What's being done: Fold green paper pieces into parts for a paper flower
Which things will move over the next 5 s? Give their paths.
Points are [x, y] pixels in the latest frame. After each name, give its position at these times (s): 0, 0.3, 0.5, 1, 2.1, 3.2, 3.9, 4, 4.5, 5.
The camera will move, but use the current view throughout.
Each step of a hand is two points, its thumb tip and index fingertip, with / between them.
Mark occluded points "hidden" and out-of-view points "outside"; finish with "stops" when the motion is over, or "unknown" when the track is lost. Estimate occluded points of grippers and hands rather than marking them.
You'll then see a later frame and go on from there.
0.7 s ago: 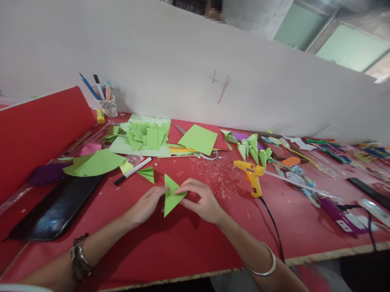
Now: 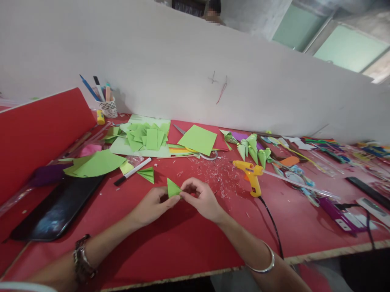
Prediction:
green folded paper triangle: [173, 189] [173, 187] [173, 190] [175, 200] [179, 199] [173, 210] [176, 207] [176, 205] [175, 202] [179, 205]
left hand: [179, 196]/[173, 207] [178, 194]/[177, 206] [178, 196]/[172, 210] [175, 192]/[175, 195] [177, 194]/[173, 204] [178, 195]/[166, 208] [174, 189]/[165, 213] [177, 194]/[169, 211] [176, 192]/[169, 203] [178, 196]/[169, 210]
right hand: [181, 194]/[182, 192] [180, 193]/[178, 191] [179, 192]/[181, 198] [179, 194]/[179, 201] [180, 191]/[184, 206] [176, 201]/[185, 213] [180, 195]/[189, 208] [180, 194]/[188, 206] [178, 198]/[184, 208] [183, 192]/[190, 209]

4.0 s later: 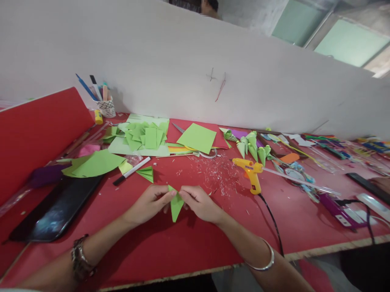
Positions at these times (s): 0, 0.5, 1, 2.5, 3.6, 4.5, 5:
green folded paper triangle: [175, 204] [174, 201] [178, 204] [177, 194] [178, 206] [178, 194] [176, 193]
left hand: [176, 193]/[169, 210] [175, 191]/[168, 202] [178, 195]/[168, 208] [174, 189]/[166, 203] [177, 197]/[169, 212] [171, 188]/[164, 206] [172, 187]/[172, 194]
right hand: [179, 192]/[187, 205] [177, 197]/[183, 207] [182, 191]/[189, 207] [178, 199]/[186, 212] [180, 195]/[189, 209] [183, 185]/[188, 199] [183, 185]/[189, 201]

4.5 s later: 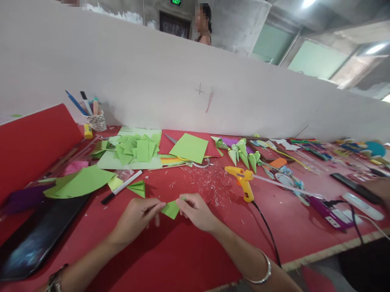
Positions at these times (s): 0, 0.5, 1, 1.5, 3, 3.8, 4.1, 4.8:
green folded paper triangle: [171, 209] [169, 208] [174, 189] [174, 190] [174, 196] [174, 197] [172, 197] [173, 206]
green folded paper triangle: [138, 188] [138, 188] [139, 191] [157, 197] [151, 198] [150, 194] [146, 190] [146, 190]
left hand: [164, 203]/[157, 223] [164, 202]/[165, 209] [125, 192]/[142, 176] [152, 204]/[159, 184] [154, 192]/[154, 189] [146, 197]/[157, 191] [162, 207]/[169, 198] [170, 212]/[168, 217]
right hand: [176, 199]/[182, 213] [176, 200]/[183, 215] [184, 189]/[180, 186] [182, 194]/[179, 195] [182, 199]/[179, 197] [180, 205]/[177, 201] [178, 203]/[175, 205] [177, 170]/[171, 168]

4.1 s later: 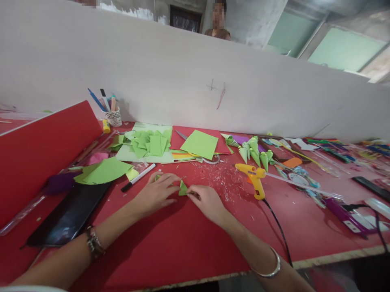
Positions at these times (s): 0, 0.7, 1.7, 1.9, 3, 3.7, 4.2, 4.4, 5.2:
green folded paper triangle: [183, 189] [184, 198] [184, 196] [185, 196] [186, 199] stops
left hand: [174, 197]/[180, 190] [182, 202]/[179, 207] [183, 204]/[183, 207] [183, 204]/[182, 208] [188, 202]/[184, 204] [181, 203]/[184, 205] [182, 203]/[181, 206] [181, 205]/[180, 205] [183, 200]/[176, 206]
right hand: [189, 195]/[186, 196] [188, 164]/[182, 162] [192, 205]/[190, 208] [191, 210]/[189, 208] [191, 202]/[190, 204] [191, 203]/[191, 206] [192, 205]/[190, 206] [192, 205]/[190, 205] [192, 204]/[194, 206]

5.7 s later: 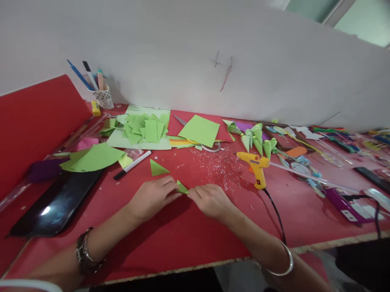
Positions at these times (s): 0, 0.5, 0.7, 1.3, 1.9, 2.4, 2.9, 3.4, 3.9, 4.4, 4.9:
green folded paper triangle: [182, 188] [177, 191] [177, 190] [178, 191] [181, 195] [181, 196] [179, 197] [185, 199] [183, 198] stops
left hand: [179, 191]/[176, 192] [183, 199]/[179, 204] [180, 195]/[179, 202] [181, 192]/[179, 204] [181, 195]/[182, 204] [181, 197]/[179, 202] [183, 198]/[176, 216] [179, 200]/[181, 197] [180, 198]/[170, 200] [181, 200]/[172, 201] [178, 201]/[173, 197]
right hand: [192, 194]/[194, 197] [190, 199]/[189, 197] [189, 196]/[188, 195] [187, 196]/[186, 191] [187, 198]/[191, 201] [188, 196]/[192, 204] [188, 200]/[193, 200] [189, 201]/[198, 211] [186, 196]/[193, 209] [188, 199]/[195, 201] [184, 200]/[194, 211]

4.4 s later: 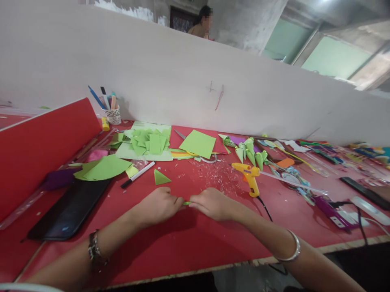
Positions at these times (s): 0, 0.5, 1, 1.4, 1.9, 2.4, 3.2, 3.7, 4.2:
green folded paper triangle: [186, 204] [184, 204] [184, 201] [185, 193] [188, 162] [168, 171] stops
green folded paper triangle: [160, 178] [160, 178] [160, 178] [160, 178] [160, 178] [161, 178] [176, 190] [177, 181] [181, 176]
thin wooden stick: hidden hidden hidden hidden hidden [199, 152] [190, 164] stops
left hand: [184, 206]/[175, 208] [181, 206]/[176, 204] [183, 203]/[173, 203] [179, 197]/[172, 195] [160, 174]/[158, 161] [161, 179]/[159, 164] [172, 185]/[176, 176] [167, 179]/[168, 170] [166, 182]/[172, 175]
right hand: [190, 206]/[196, 208] [187, 205]/[196, 216] [189, 203]/[195, 207] [194, 196]/[198, 200] [196, 171]/[192, 164] [202, 150]/[197, 150] [181, 191]/[180, 194] [185, 182]/[181, 179] [187, 173]/[183, 172]

